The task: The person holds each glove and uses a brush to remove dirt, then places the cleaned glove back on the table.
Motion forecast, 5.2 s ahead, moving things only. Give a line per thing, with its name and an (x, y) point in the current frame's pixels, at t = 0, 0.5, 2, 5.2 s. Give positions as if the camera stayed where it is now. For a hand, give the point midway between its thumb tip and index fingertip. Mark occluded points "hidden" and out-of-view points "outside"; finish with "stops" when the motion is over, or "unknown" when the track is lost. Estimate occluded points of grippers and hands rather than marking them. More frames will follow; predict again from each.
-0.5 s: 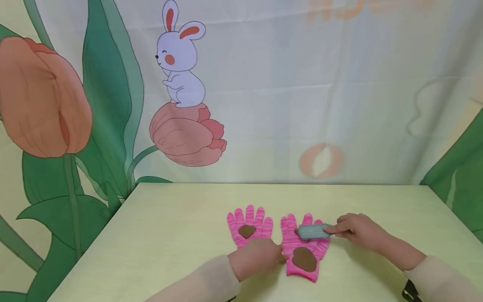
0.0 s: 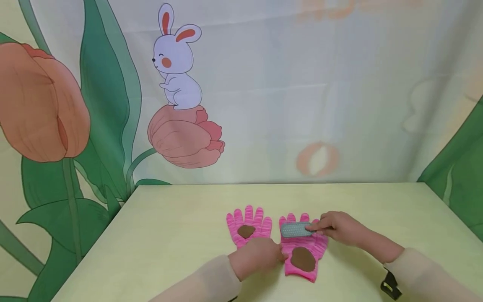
grey-green cleaning brush: (300, 230) (346, 203) (303, 241) (318, 246)
pink knit glove: (303, 246) (303, 245) (300, 240) (296, 239)
small brown clay piece: (311, 222) (323, 209) stops
right hand: (301, 221) (339, 201) (301, 239) (315, 240)

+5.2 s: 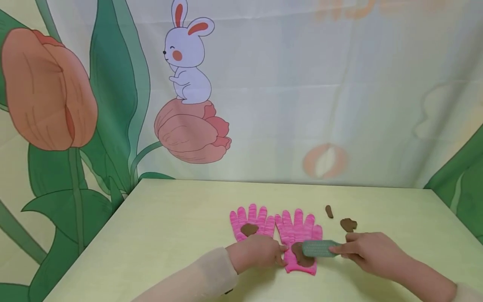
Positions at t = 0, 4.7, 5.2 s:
grey-green cleaning brush: (322, 248) (327, 243) (312, 244)
large brown clay piece: (301, 254) (308, 252) (311, 257)
right hand: (319, 242) (320, 239) (309, 241)

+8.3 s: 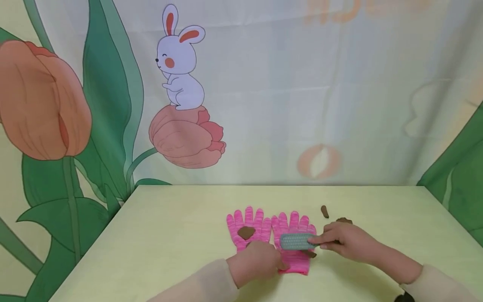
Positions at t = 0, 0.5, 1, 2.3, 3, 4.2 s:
grey-green cleaning brush: (300, 242) (333, 230) (316, 244) (331, 230) (346, 238) (321, 241)
large brown clay piece: (310, 253) (306, 250) (316, 252) (331, 220) stops
right hand: (304, 234) (326, 227) (312, 236) (329, 226) (339, 234) (319, 236)

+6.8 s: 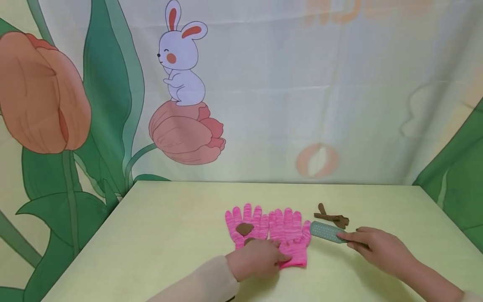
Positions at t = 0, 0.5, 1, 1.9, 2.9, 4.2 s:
grey-green cleaning brush: (331, 233) (336, 233) (308, 229) (258, 219) (255, 214) hidden
left hand: (276, 250) (276, 242) (237, 248) (230, 233) (232, 236) (231, 237)
right hand: (326, 230) (330, 232) (307, 226) (260, 214) (258, 207) unknown

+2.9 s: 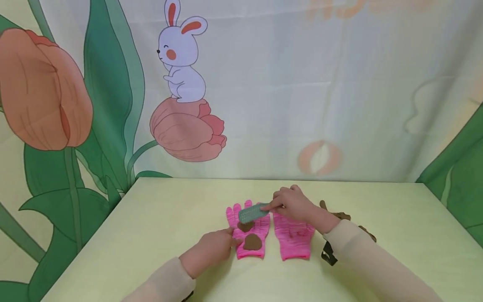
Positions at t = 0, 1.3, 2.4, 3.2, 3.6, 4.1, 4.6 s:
grey-green cleaning brush: (256, 212) hidden (258, 208) (246, 219) (264, 200) (254, 214) (246, 210)

